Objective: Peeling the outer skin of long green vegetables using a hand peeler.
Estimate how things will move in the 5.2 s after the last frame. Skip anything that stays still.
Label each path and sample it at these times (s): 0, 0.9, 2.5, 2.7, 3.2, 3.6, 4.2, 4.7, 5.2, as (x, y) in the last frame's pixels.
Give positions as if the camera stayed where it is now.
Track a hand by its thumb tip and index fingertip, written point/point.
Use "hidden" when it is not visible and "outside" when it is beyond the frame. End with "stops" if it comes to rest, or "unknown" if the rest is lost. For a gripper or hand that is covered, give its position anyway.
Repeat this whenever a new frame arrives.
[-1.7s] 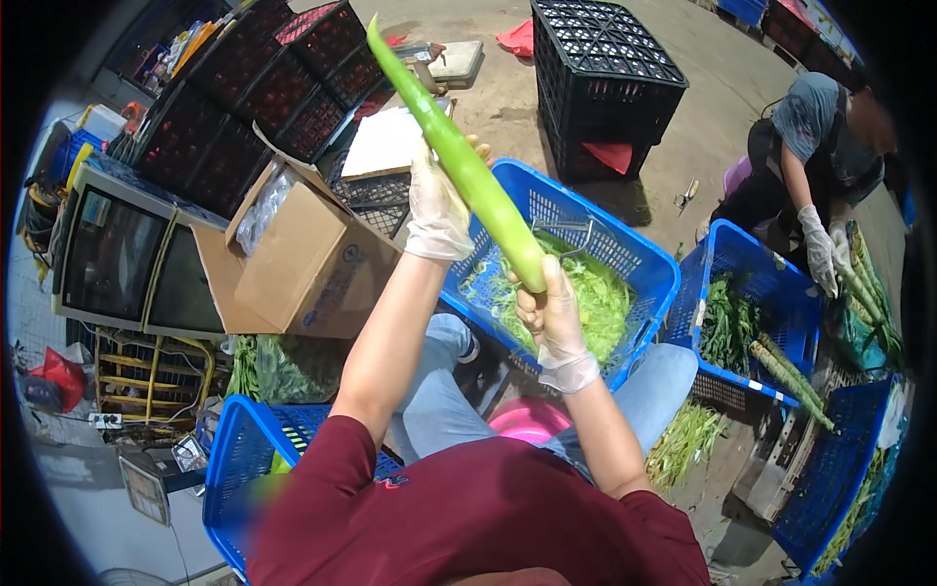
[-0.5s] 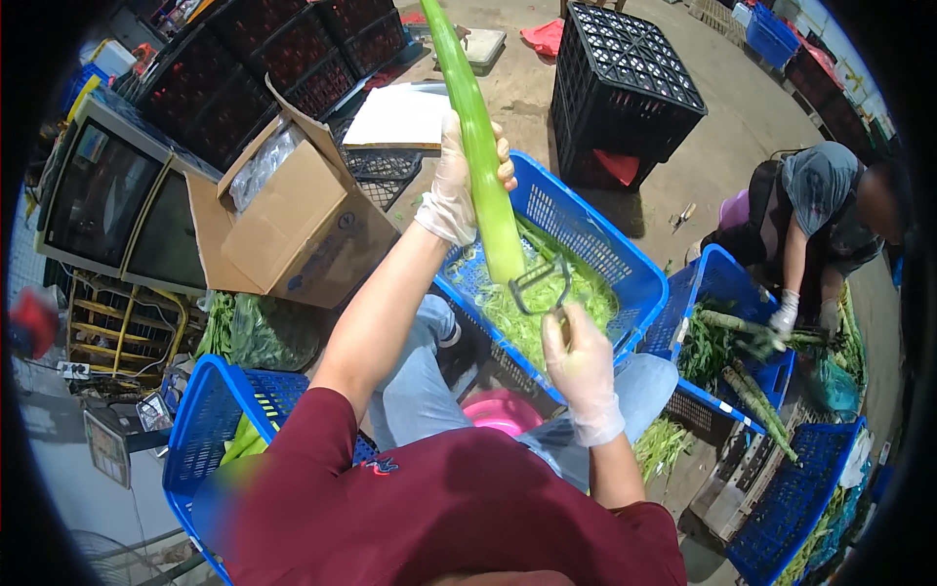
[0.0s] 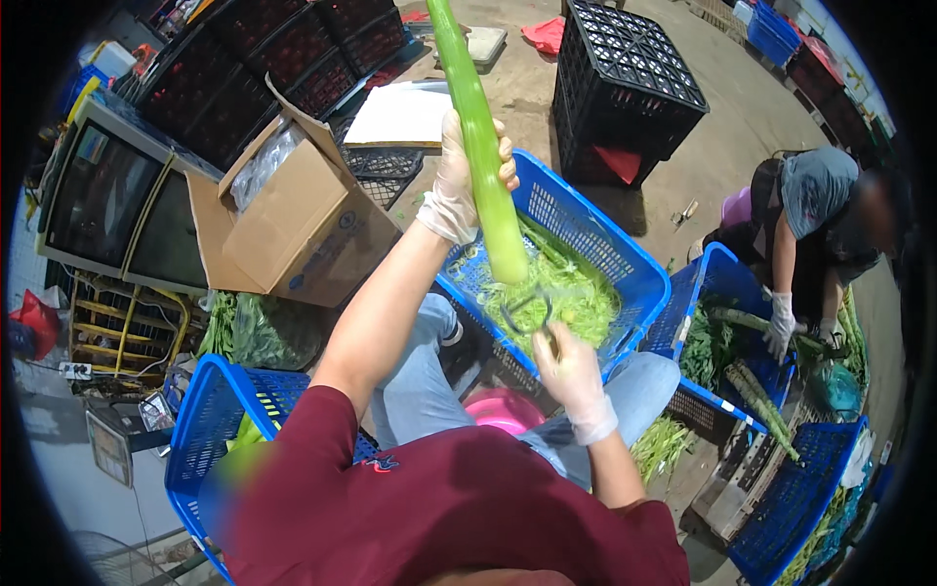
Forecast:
long green celtuce stem: (479, 136) (539, 139) (550, 135) (560, 119) (564, 124) (551, 140) (552, 151) (558, 156) (569, 155)
metal hand peeler: (530, 315) (554, 163) (552, 280) (616, 168) (567, 147) (548, 267) (546, 269) (592, 172) (580, 179)
left hand: (444, 108)/(501, 132) (514, 144)/(551, 156) (517, 145)/(557, 181) (530, 156)/(567, 185) (544, 165)/(569, 168) (529, 156)/(559, 178) (533, 160)/(559, 181) (535, 164)/(564, 196) (550, 173)/(568, 164)
right hand: (538, 333)/(546, 328) (556, 197)/(567, 198) (524, 299)/(542, 281) (598, 205)/(612, 195) (573, 181)/(587, 181) (553, 289)/(566, 281) (554, 285)/(565, 282) (593, 207)/(605, 212) (580, 217)/(593, 217)

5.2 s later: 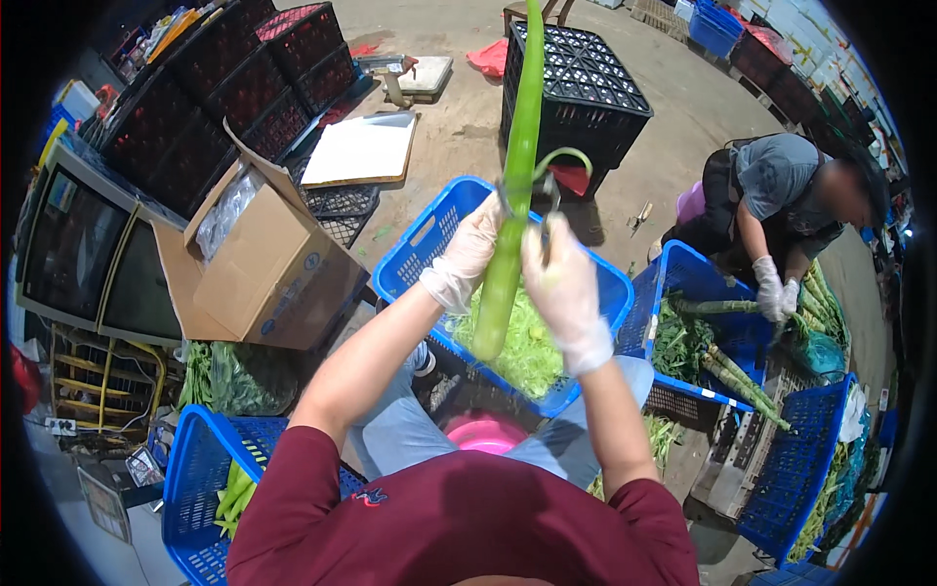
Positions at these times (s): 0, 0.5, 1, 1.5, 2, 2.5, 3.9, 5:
long green celtuce stem: (518, 179) (518, 189) (467, 180) (464, 179) (440, 182) (428, 179) (440, 173) (432, 165)
metal hand peeler: (530, 201) (546, 167) (504, 347) (485, 268) (518, 333) (500, 341) (488, 289) (498, 297)
left hand: (502, 198)/(518, 187) (503, 198)/(522, 202) (452, 168)/(480, 185) (436, 161)/(478, 182) (401, 151)/(439, 163) (396, 152)/(423, 164) (413, 150)/(451, 167) (413, 151)/(440, 167)
right hand: (533, 236)/(546, 235) (548, 201)/(562, 204) (510, 365)/(522, 360) (502, 297)/(515, 286) (519, 360)/(531, 345) (510, 354)/(522, 344) (501, 320)/(513, 311) (508, 328)/(520, 320)

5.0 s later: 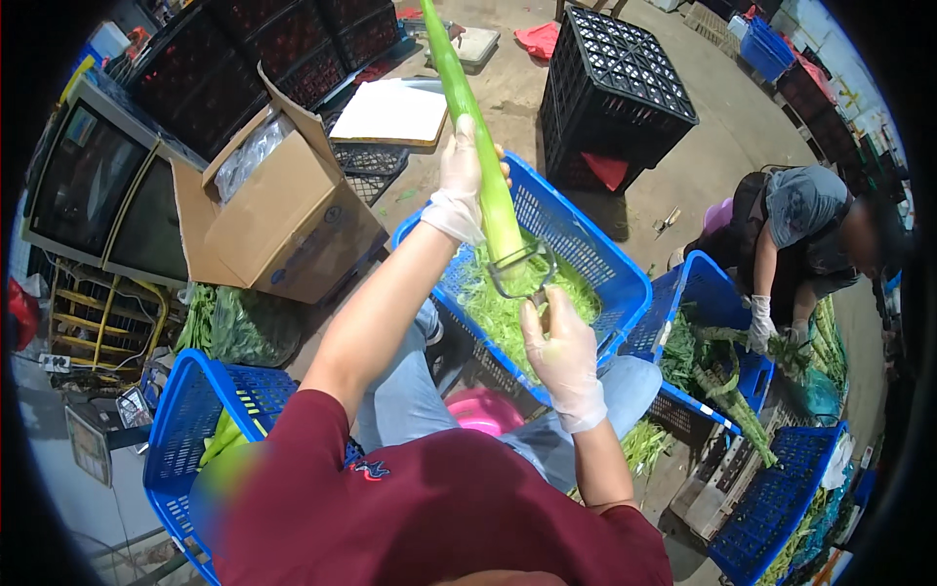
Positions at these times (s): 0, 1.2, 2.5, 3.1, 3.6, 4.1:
long green celtuce stem: (474, 132) (481, 143) (469, 144) (463, 142) (474, 147) (490, 144)
metal hand peeler: (524, 277) (504, 277) (512, 316) (514, 319) (508, 297) (541, 279)
left hand: (458, 114)/(482, 135) (482, 117)/(483, 113) (449, 111)/(475, 129) (440, 109)/(471, 127) (483, 121)/(452, 105) (458, 116)/(502, 136)
right hand: (530, 309)/(543, 303) (508, 308)/(526, 296) (515, 332)/(531, 323) (514, 343)/(531, 334) (509, 324)/(530, 319) (543, 296)/(542, 295)

